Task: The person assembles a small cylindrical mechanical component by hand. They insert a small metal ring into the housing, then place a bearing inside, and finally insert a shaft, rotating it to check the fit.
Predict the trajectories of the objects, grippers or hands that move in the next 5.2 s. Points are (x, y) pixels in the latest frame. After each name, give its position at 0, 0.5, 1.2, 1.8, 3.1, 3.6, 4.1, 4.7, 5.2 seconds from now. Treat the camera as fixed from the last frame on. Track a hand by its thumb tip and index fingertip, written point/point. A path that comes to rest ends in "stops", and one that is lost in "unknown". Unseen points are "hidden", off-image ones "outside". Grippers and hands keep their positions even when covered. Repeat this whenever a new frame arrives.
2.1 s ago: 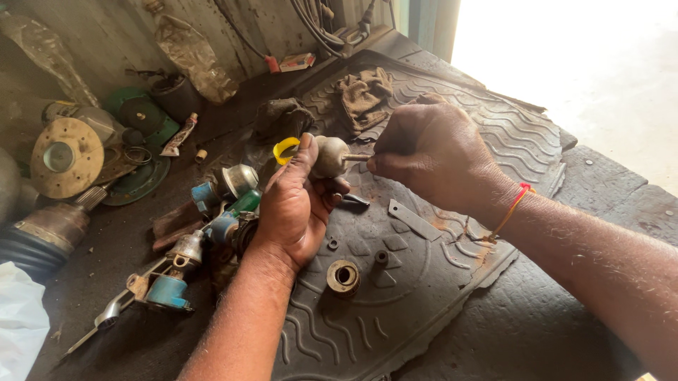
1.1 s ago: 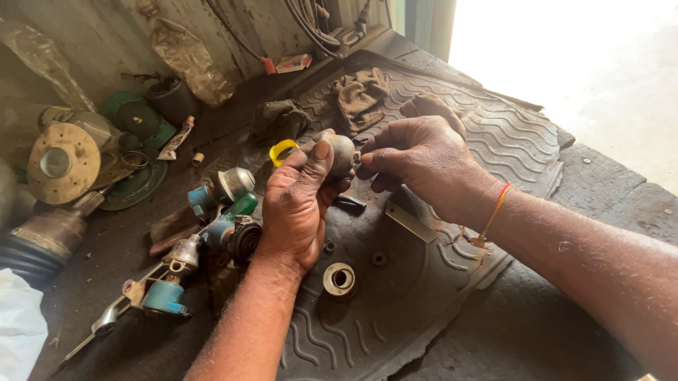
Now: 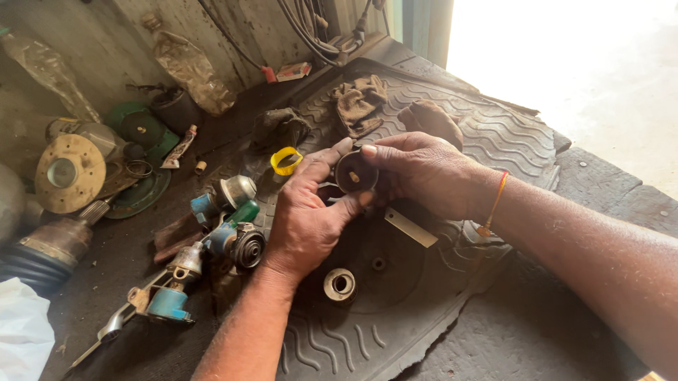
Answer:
metal cup-shaped housing: (356, 171) (353, 170) (326, 156) (340, 160) (346, 165) (343, 163) (352, 165) stops
thin metal shaft: (355, 176) (351, 173) (327, 162) (341, 166) hidden hidden hidden hidden hidden
small metal nut ring: (327, 252) (327, 252) (327, 252) (395, 143) hidden hidden hidden hidden hidden
left hand: (372, 194)/(352, 139) (362, 193)/(346, 145) (323, 172)/(318, 143) (327, 168)/(331, 142) (339, 172)/(343, 147) (338, 171)/(342, 147) (349, 177)/(350, 150) (336, 170)/(340, 147) (353, 180)/(353, 152)
right hand: (370, 147)/(352, 165) (366, 150)/(360, 152) (349, 238)/(343, 232) (366, 156)/(363, 145) (353, 171)/(351, 157) (359, 181)/(345, 166) (363, 176)/(360, 171) (358, 173)/(348, 159) (360, 180)/(358, 172)

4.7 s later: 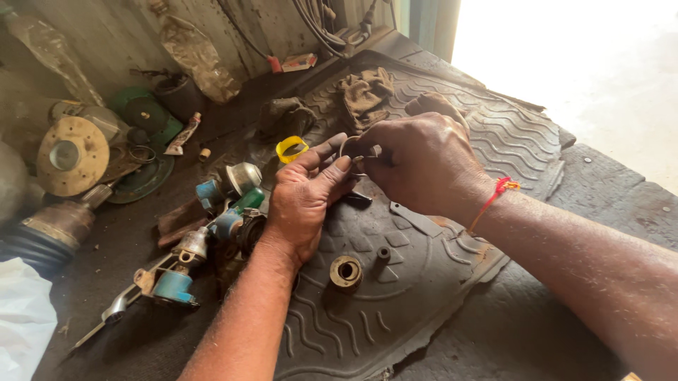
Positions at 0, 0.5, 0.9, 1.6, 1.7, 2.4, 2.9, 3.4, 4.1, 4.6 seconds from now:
round metal bearing: (345, 272) (345, 272) (345, 272) (340, 271) (340, 270) (343, 272) (379, 160) (376, 142) (361, 154) (359, 158)
left hand: (344, 160)/(347, 138) (360, 170)/(360, 143) (354, 168)/(358, 145) (331, 155)/(334, 136) (332, 156)/(333, 137) (330, 154)/(332, 136) (329, 153)/(332, 134) (334, 156)/(336, 137) (337, 158)/(341, 138) (340, 160)/(344, 139)
right hand: (365, 163)/(356, 149) (366, 170)/(365, 163) (366, 170)/(361, 163) (353, 277)/(348, 263) (354, 280)/(351, 268) (363, 300)/(332, 262) (404, 165)/(370, 154) (380, 160)/(383, 133) (361, 173)/(356, 142) (367, 162)/(358, 143)

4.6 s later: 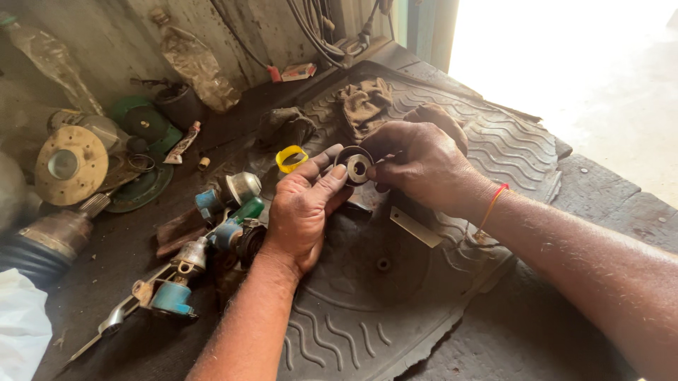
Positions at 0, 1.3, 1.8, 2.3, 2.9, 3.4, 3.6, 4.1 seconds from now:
round metal bearing: (359, 168) (357, 178) (356, 178) (358, 173) (345, 171) (342, 170) (342, 168) hidden
left hand: (340, 170)/(344, 149) (348, 188)/(350, 154) (351, 189)/(351, 155) (353, 183)/(351, 153) (338, 176)/(337, 153) (336, 176)/(339, 155) (336, 175)/(340, 154) (348, 172)/(346, 154)
right hand: (367, 173)/(358, 154) (370, 182)/(355, 157) (369, 182)/(358, 158) (364, 173)/(354, 155) (386, 264)/(378, 254) (389, 264)/(377, 256) (363, 202)/(361, 191) (356, 188)/(353, 177)

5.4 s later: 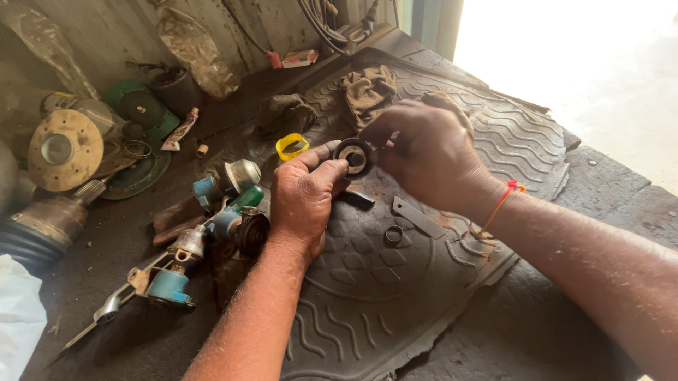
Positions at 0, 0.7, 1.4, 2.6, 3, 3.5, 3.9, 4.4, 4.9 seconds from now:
metal cup-shaped housing: (353, 158) (355, 158) (359, 161) (361, 164) (362, 165) (366, 167) (368, 168) (365, 155) (364, 148)
round metal bearing: (353, 159) (354, 159) (359, 162) (361, 164) (362, 165) (366, 167) (369, 168) (365, 156) (365, 155)
left hand: (343, 162)/(349, 143) (348, 163)/(353, 143) (352, 167)/(354, 142) (356, 167)/(360, 145) (358, 167)/(364, 144) (363, 171)/(365, 144) (369, 170)/(369, 153) (347, 152)/(359, 139) (347, 148)/(349, 141)
right hand: (376, 157)/(370, 139) (366, 160)/(364, 142) (370, 164)/(363, 144) (378, 166)/(370, 148) (381, 165)/(374, 150) (387, 166)/(373, 147) (388, 161)/(372, 144) (375, 152)/(377, 137) (378, 160)/(372, 148)

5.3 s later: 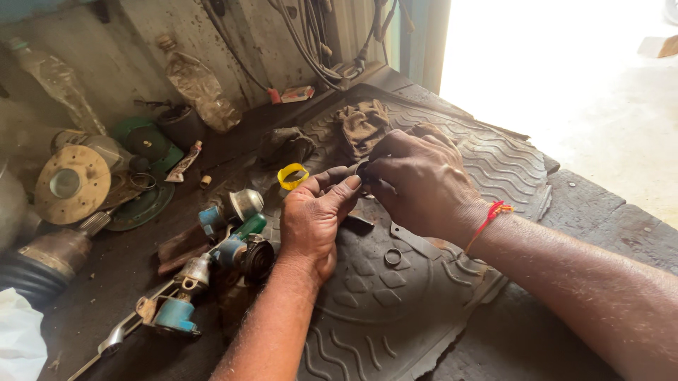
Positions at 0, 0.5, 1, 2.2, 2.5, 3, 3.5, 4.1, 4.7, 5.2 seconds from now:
metal cup-shaped housing: (360, 175) (363, 178) (362, 179) (356, 183) (356, 186) (360, 185) (361, 189) (350, 182) stops
thin metal shaft: hidden (363, 179) hidden (356, 185) (356, 187) (360, 187) (362, 190) (344, 184) (364, 179) (367, 180)
round metal bearing: (362, 181) (362, 180) (361, 180) (356, 185) (356, 187) (359, 187) (361, 190) (346, 184) hidden hidden
left hand: (352, 180)/(348, 170) (348, 178)/(344, 172) (351, 178)/(350, 172) (348, 186)/(359, 173) (352, 188)/(358, 173) (355, 188)/(356, 171) (360, 188)/(356, 171) (335, 186)/(347, 172) (329, 183)/(338, 172) (332, 177)/(340, 173)
right hand: (372, 186)/(362, 172) (385, 170)/(389, 162) (377, 186)/(375, 180) (378, 182)/(364, 170) (373, 188)/(359, 175) (371, 187)/(359, 177) (370, 188)/(359, 173) (372, 193)/(363, 184) (374, 178)/(369, 172) (372, 188)/(374, 178)

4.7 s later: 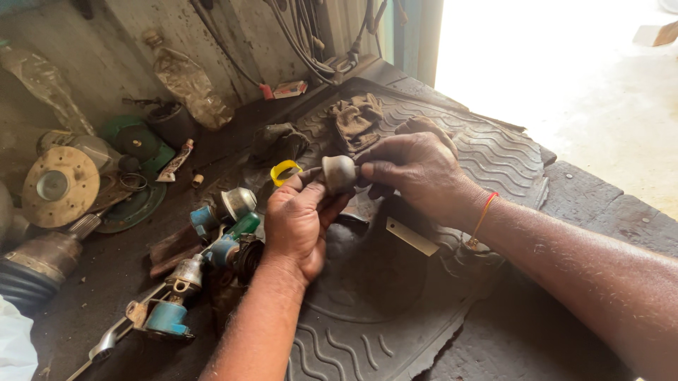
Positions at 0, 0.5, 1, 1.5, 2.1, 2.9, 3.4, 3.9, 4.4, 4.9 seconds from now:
metal cup-shaped housing: (339, 174) (342, 174) (350, 177) (355, 175) (353, 183) (347, 191) (336, 172) (316, 183) (325, 187) (315, 184)
thin metal shaft: (358, 173) (360, 173) (357, 174) (354, 176) (353, 185) (344, 177) (337, 172) (315, 183) hidden hidden
round metal bearing: hidden hidden hidden (354, 176) (351, 185) (348, 191) (337, 172) (315, 184) (324, 187) (313, 185)
brown cloth rag: (428, 128) (428, 128) (428, 128) (428, 128) (428, 128) (428, 128) (428, 128) (404, 158) (376, 170) (347, 184)
left hand: (321, 178)/(331, 167) (325, 172)/(333, 167) (342, 173)/(343, 170) (336, 169)/(328, 148) (336, 169)/(351, 169) (344, 193)/(341, 169) (315, 166)/(329, 164) (282, 153)/(314, 178) (301, 152)/(329, 180) (281, 165)/(312, 170)
right hand: (368, 172)/(363, 165) (366, 182)/(367, 172) (374, 185)/(369, 183) (375, 162)/(356, 168) (363, 190)/(352, 179) (364, 192)/(357, 174) (376, 140)/(384, 142) (401, 131)/(410, 151) (348, 180)/(341, 161) (347, 199)/(332, 168)

